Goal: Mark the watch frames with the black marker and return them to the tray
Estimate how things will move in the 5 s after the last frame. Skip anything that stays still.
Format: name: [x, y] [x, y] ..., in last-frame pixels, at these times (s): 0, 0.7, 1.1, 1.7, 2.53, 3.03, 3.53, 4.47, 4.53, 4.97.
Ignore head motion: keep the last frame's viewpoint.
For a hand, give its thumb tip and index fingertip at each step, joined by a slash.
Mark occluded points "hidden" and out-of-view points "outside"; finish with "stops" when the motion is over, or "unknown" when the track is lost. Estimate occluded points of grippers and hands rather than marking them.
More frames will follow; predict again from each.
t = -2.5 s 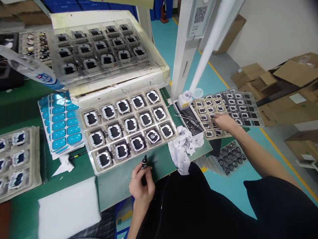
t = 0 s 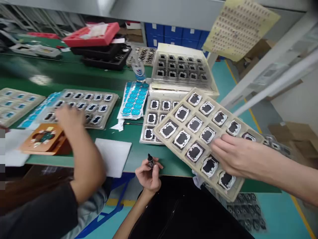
black marker: [151, 162] [155, 161] [170, 159] [195, 171] [206, 179] [200, 178] [199, 177] [198, 175] [197, 175] [195, 174]
beige tray of watch frames: [207, 139] [176, 121] stops
white watch frame: [168, 129] [149, 133] [149, 132] [149, 131] [158, 156] [168, 154] [173, 162] [166, 155] [166, 155] [176, 160]
white watch frame: [182, 139] [162, 133] stops
purple watch frame: [195, 153] [175, 135] stops
white watch frame: [210, 166] [188, 136] stops
white watch frame: [227, 179] [201, 137] stops
white watch frame: [182, 114] [151, 117] stops
left hand: [156, 165]/[151, 170] [158, 163]/[154, 166] [172, 166]/[165, 156] [149, 134]/[151, 128] [159, 153]/[151, 154] [169, 154]/[170, 155] [179, 164]/[172, 155] [170, 159]/[164, 151] [170, 159]/[165, 151] [177, 165]/[177, 155]
right hand: [218, 151]/[220, 153] [185, 123]/[188, 124] [178, 168]/[165, 163] [187, 171]/[188, 167] [199, 179]/[198, 172] [193, 177]/[189, 173] unknown

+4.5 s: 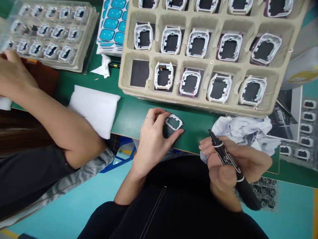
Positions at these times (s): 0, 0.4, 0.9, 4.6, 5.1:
black marker: [234, 171] [226, 165] [224, 165] hidden hidden
white watch frame: [174, 122] [188, 131] [189, 132] [139, 75] [139, 75]
white watch frame: [163, 76] [163, 76] [163, 76] [156, 100] [186, 143]
left hand: [179, 129]/[173, 115] [189, 138]/[191, 124] [191, 138]/[193, 126] [145, 104]/[147, 109] [195, 148]/[186, 126]
right hand: [217, 164]/[229, 147] [203, 147]/[209, 147] [198, 143]/[199, 155] unknown

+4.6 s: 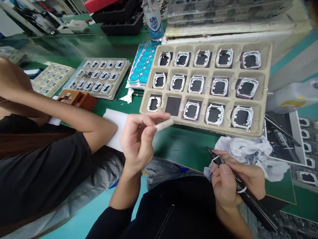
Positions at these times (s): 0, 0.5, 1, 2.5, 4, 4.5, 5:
white watch frame: [164, 124] [189, 160] [189, 149] [190, 150] [173, 106] stops
purple watch frame: [191, 110] [191, 110] [191, 110] [191, 110] [191, 110] [177, 137] [185, 150]
left hand: [157, 128]/[158, 130] [197, 165]/[189, 144] [193, 156]/[192, 142] [194, 155]/[194, 145] [188, 124]/[186, 107] [191, 149]/[177, 140] [192, 159]/[187, 143]

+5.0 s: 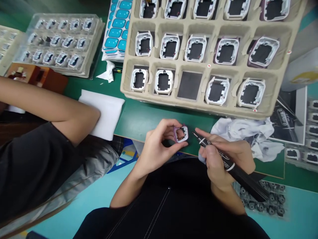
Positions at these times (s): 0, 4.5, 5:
purple watch frame: [181, 134] [190, 85] [190, 85]
white watch frame: [218, 91] [198, 107] [184, 124]
left hand: [188, 144]/[182, 127] [201, 118]/[200, 110] [192, 135]/[189, 113]

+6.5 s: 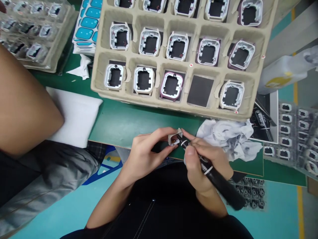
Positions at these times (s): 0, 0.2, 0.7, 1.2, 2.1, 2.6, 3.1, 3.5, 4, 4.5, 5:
black marker: [211, 173] [213, 168] [214, 169] [220, 171] [211, 171] [216, 176] [221, 180] [225, 186] [221, 185] [218, 182] [209, 178]
white watch frame: [175, 138] [175, 138] [174, 137] [175, 137] [175, 137] [176, 138] [181, 125] [205, 87] [203, 89] [201, 90] [201, 90]
white watch frame: [232, 95] [232, 95] [232, 95] [232, 95] [232, 95] [232, 95] [232, 95] [232, 95] [232, 108] [158, 136] [173, 140]
left hand: [176, 146]/[178, 133] [178, 147]/[178, 132] [179, 148]/[177, 130] [182, 152]/[177, 128] [177, 146]/[177, 131] [183, 153]/[180, 128] [187, 140]/[192, 98] [220, 114]/[224, 100] [227, 128]/[222, 129] [171, 153]/[158, 121] [179, 148]/[178, 132]
right hand: [185, 146]/[183, 159] [186, 146]/[186, 153] [188, 145]/[187, 157] [193, 147]/[192, 161] [184, 146]/[188, 148] [187, 149]/[189, 166] [197, 158]/[200, 159] [200, 158]/[206, 163] [197, 156]/[201, 160] [195, 156]/[202, 161] [183, 150]/[181, 162]

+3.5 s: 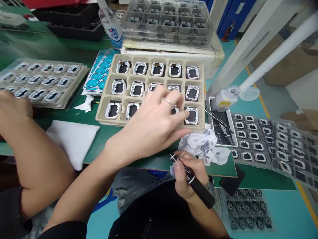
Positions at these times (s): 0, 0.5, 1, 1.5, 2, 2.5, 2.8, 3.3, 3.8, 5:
black marker: [193, 181] [192, 181] [189, 179] [183, 177] [178, 175] [178, 176] [176, 178] [181, 173] [185, 172] [186, 173]
white watch frame: [191, 116] [185, 123] [143, 149] [157, 152] [157, 152] [157, 153] [157, 152] [156, 152] [158, 152] [192, 116]
left hand: [184, 128]/[185, 118] [183, 136]/[178, 136] [154, 161]/[144, 138] [163, 159]/[161, 146] [162, 156]/[161, 145] [162, 157]/[162, 146] [162, 157]/[161, 145] [165, 162]/[158, 145] [167, 165]/[160, 144] [125, 98]/[112, 92]
right hand: [176, 162]/[179, 165] [174, 162]/[177, 164] [173, 162]/[177, 164] [164, 159]/[162, 168] [164, 159]/[160, 163] [163, 157]/[159, 164] [159, 159]/[157, 166] [163, 158]/[162, 167] [168, 156]/[168, 167] [170, 156]/[173, 159]

